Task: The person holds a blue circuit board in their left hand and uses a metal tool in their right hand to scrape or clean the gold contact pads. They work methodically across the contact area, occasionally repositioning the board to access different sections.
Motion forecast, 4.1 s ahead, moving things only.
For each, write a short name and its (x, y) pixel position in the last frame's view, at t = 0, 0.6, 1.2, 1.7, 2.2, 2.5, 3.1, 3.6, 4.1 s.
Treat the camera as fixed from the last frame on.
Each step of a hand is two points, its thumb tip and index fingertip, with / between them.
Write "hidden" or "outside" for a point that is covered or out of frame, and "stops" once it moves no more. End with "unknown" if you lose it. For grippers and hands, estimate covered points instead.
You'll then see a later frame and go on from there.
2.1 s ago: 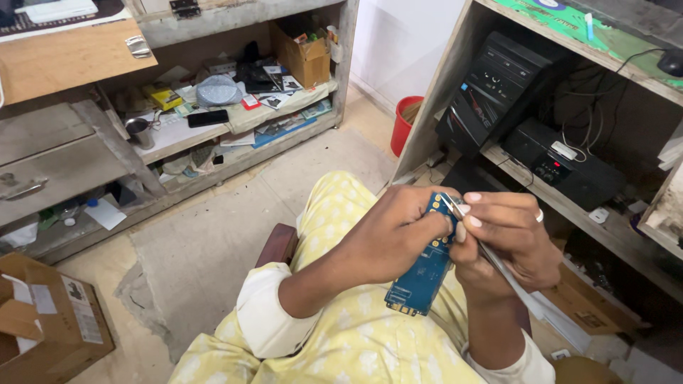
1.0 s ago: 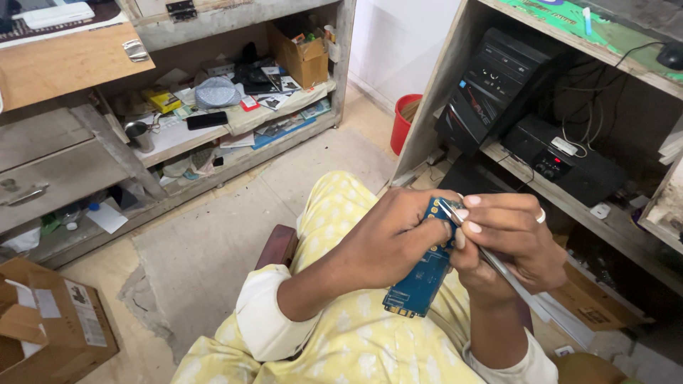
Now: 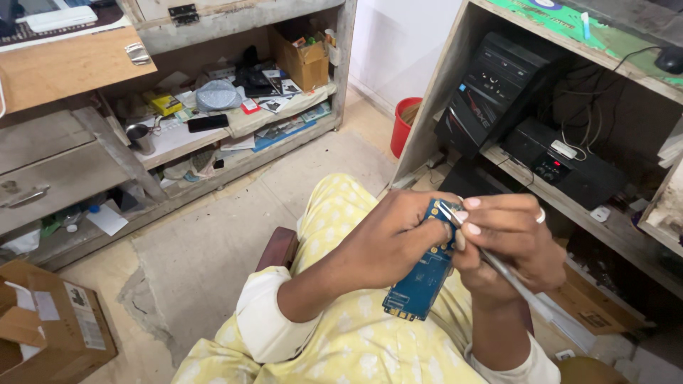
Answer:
blue circuit board: (427, 263) (428, 277) (425, 265) (428, 261) (428, 263) (428, 267) (429, 267) (429, 267) (426, 274)
metal tweezers: (495, 262) (509, 258) (573, 274) (573, 247) (560, 276) (517, 275) (504, 273) (504, 272) (510, 278)
left hand: (445, 229)/(458, 234) (455, 255)/(461, 244) (443, 244)/(475, 242) (445, 240)/(473, 234) (450, 245)/(476, 242) (453, 242)/(457, 237) (458, 243)/(456, 235) (461, 244)/(456, 240) (462, 253)/(457, 245)
right hand: (458, 227)/(471, 227) (518, 308)/(468, 241) (605, 285)/(558, 212) (563, 221)/(582, 207) (516, 243)/(528, 236) (474, 239)/(490, 235) (461, 227)/(472, 229) (460, 230)/(475, 230) (470, 230)/(488, 229)

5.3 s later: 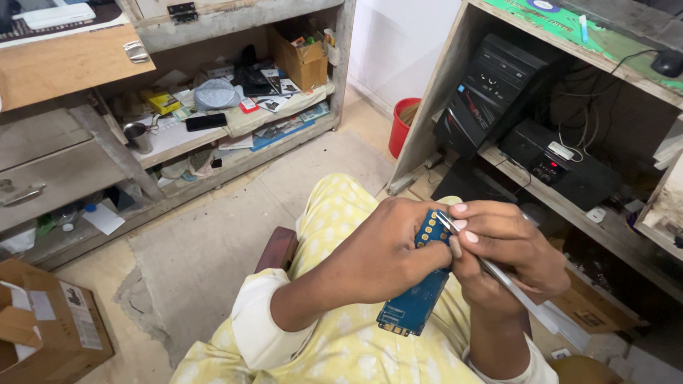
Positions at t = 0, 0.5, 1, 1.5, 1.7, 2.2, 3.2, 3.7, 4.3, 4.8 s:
metal tweezers: (496, 272) (495, 271) (499, 277) (499, 277) (499, 279) (499, 283) (501, 288) stops
left hand: (447, 245)/(447, 244) (448, 244)/(448, 243) (452, 248)/(450, 245) (451, 250)/(449, 246) (451, 252)/(453, 252) (450, 251)/(451, 249) (457, 255)/(452, 251) (452, 256)/(459, 258) (451, 253)/(450, 251) (454, 257)/(453, 255)
right hand: (449, 233)/(465, 234) (449, 231)/(464, 230) (455, 231)/(466, 234) (453, 237)/(466, 235) (454, 236)/(470, 237) (446, 244)/(465, 238) (453, 242)/(472, 239) (448, 251)/(468, 241) (449, 253)/(468, 238) (456, 240)/(473, 239)

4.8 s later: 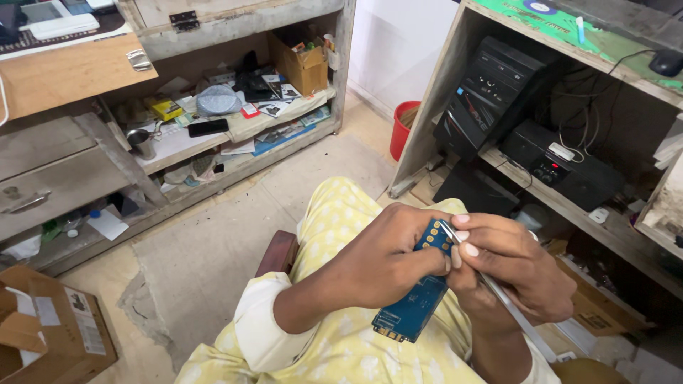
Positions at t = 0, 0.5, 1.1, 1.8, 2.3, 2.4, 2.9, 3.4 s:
metal tweezers: (497, 291) (496, 290) (495, 292) (535, 294) (546, 281) (546, 281) (545, 285) (537, 280)
left hand: (450, 259)/(449, 257) (450, 257)/(447, 254) (442, 259)/(447, 254) (443, 269)/(466, 274) (431, 270)/(458, 276) (428, 275)/(452, 281) (429, 283)/(453, 287) (433, 280)/(456, 288)
right hand: (451, 242)/(468, 241) (446, 248)/(464, 242) (451, 245)/(469, 240) (499, 256)/(514, 236) (523, 238)/(530, 226) (525, 238)/(529, 227) (516, 246)/(521, 234) (519, 254)/(498, 221)

